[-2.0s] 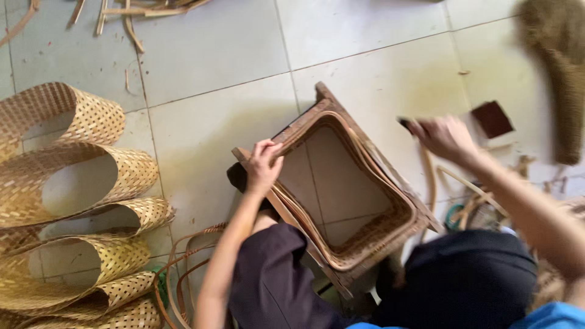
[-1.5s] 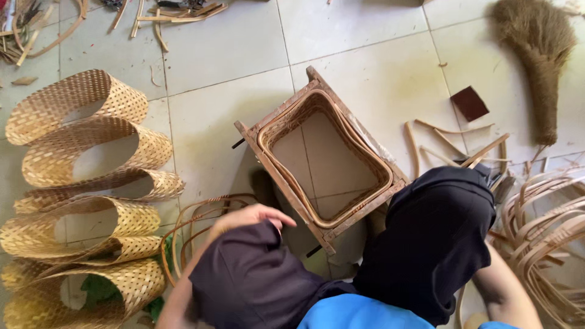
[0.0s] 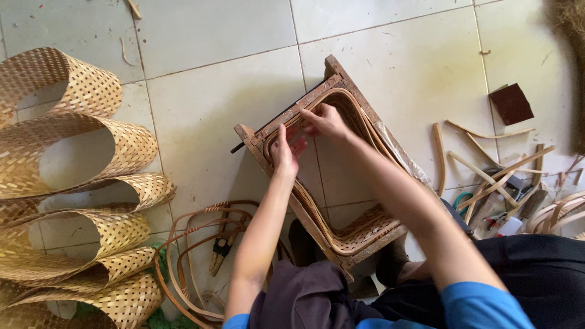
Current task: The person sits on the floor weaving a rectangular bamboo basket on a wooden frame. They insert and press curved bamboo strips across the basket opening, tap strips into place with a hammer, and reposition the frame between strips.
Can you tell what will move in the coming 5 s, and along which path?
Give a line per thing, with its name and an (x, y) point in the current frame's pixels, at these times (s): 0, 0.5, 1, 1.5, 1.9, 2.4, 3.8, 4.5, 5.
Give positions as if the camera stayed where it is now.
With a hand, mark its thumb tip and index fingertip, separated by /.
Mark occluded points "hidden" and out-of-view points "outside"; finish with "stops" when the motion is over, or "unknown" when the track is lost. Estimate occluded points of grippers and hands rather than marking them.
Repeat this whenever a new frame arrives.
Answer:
wooden frame with woven basket: (340, 170) (340, 170) (343, 168) (338, 165) (342, 125) (347, 129) stops
left hand: (280, 122)/(293, 125) (264, 142)/(268, 138) (272, 147)/(267, 146) (266, 148)/(266, 148) (268, 154)/(269, 152) (275, 175)/(278, 172) (362, 197)/(359, 171) (359, 178)/(357, 177) (357, 199)/(365, 169)
right hand: (298, 106)/(306, 113) (420, 135)/(422, 129) (430, 200)/(420, 199) (391, 197)/(382, 197) (410, 131)/(407, 121) (350, 167)/(346, 161) (418, 180)/(415, 177) (416, 182)/(413, 180) (442, 178)/(441, 163)

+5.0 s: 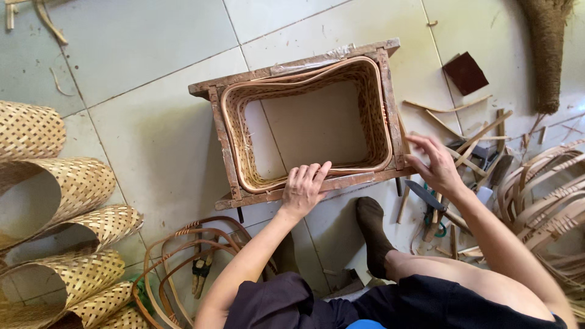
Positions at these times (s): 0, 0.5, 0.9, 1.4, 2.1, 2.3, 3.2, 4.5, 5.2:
wooden frame with woven basket: (306, 126) (299, 128) (303, 150) (306, 152) (306, 152) (306, 152) (306, 152) (306, 152) (294, 143)
dark-bladed knife with wooden handle: (437, 205) (438, 202) (458, 210) (424, 180) (421, 162) (434, 153) (433, 168) (459, 197) (415, 212)
left hand: (327, 192)/(328, 161) (299, 200)/(294, 163) (313, 217)/(302, 184) (372, 97)/(345, 92) (368, 106)/(342, 111) (365, 108)/(346, 113) (365, 109)/(343, 99) (367, 156)/(370, 149) (355, 191)/(369, 172)
right hand: (407, 158)/(404, 142) (409, 190)/(419, 180) (428, 176)/(433, 174) (380, 133)/(384, 133) (373, 132)/(378, 134) (376, 129)/(366, 119) (381, 142)/(389, 141) (442, 159)/(436, 162) (435, 177)/(435, 173)

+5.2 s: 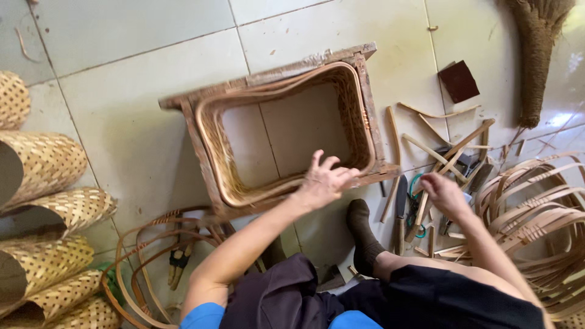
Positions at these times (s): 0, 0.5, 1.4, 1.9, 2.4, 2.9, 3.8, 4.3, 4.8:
wooden frame with woven basket: (285, 135) (263, 141) (275, 167) (274, 166) (278, 169) stops
left hand: (342, 188)/(358, 170) (299, 211)/(312, 205) (325, 253)/(320, 245) (342, 247)/(338, 229) (340, 246)/(334, 232) stops
right hand: (419, 179)/(419, 175) (357, 176)/(328, 156) (349, 236)/(344, 236) (349, 236)/(348, 226) (343, 236)/(345, 227) stops

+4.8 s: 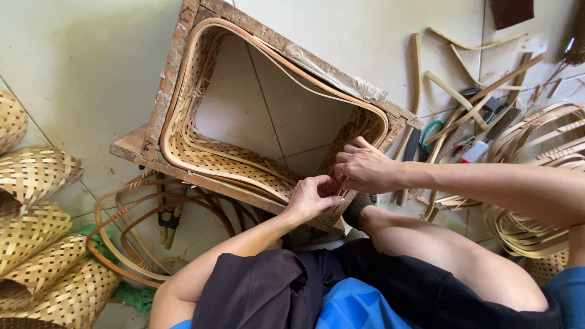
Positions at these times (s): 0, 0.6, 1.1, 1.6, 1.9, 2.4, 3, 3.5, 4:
curved bamboo strip: (484, 93) (484, 93) (484, 93) (484, 93) (445, 136) (487, 134) (338, 52) (339, 89) (329, 87)
left hand: (344, 200)/(335, 187) (338, 193)/(333, 183) (267, 258)/(296, 265) (299, 175)/(295, 145) (332, 160)/(329, 130) (358, 148)/(354, 130) (376, 123)/(369, 89) (368, 132)/(366, 123) (368, 132)/(366, 130)
right hand: (344, 189)/(347, 180) (350, 192)/(340, 184) (383, 174)/(382, 163) (416, 161)/(423, 155) (401, 160)/(417, 156) (524, 174)/(522, 178) outside (288, 3)/(297, 8) (264, 27)/(291, 17)

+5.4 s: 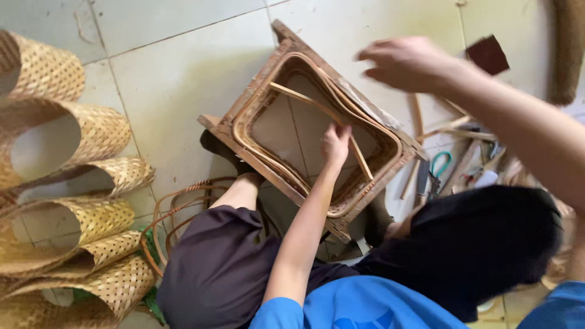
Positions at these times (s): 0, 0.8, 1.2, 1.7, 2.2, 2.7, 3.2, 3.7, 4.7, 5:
curved bamboo strip: hidden hidden hidden outside (296, 209) (300, 193) (315, 192) (313, 168) (287, 155) (380, 89)
left hand: (350, 114)/(333, 113) outside outside outside/(426, 276) (353, 169)/(354, 161) (350, 168)/(350, 164) (350, 168)/(350, 164) (350, 163)/(351, 161) (340, 141)/(340, 139) (302, 132)/(301, 122)
right hand: (367, 77)/(361, 61) (422, 162)/(424, 153) (403, 186)/(404, 180) outside (283, 92)/(290, 90) (275, 96)/(286, 96) (276, 97)/(288, 97) (283, 92)/(293, 86) (289, 116)/(283, 98) (326, 215)/(322, 198)

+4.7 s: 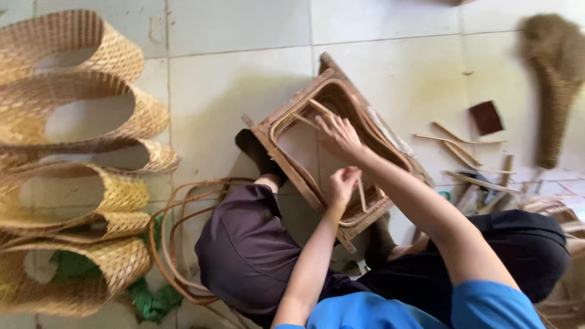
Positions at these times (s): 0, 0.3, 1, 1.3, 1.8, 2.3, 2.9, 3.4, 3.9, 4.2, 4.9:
wooden frame with woven basket: (336, 154) (341, 149) (348, 120) (353, 115) (350, 116) (354, 148) (363, 149) stops
curved bamboo strip: (340, 151) (425, 110) stops
left hand: (359, 168)/(358, 166) (330, 152)/(329, 144) (264, 224)/(274, 222) (322, 242)/(323, 235) (326, 168)/(341, 142) (344, 211)/(351, 184) (350, 220)/(357, 193) (349, 222)/(354, 197) (348, 191)/(355, 158) (342, 186)/(344, 152) (343, 181)/(342, 151)
right hand: (320, 137)/(319, 121) (338, 231)/(337, 214) (372, 180)/(368, 160) (445, 141)/(442, 122) (383, 175)/(383, 173) (400, 203)/(400, 204) (378, 221)/(375, 193) stops

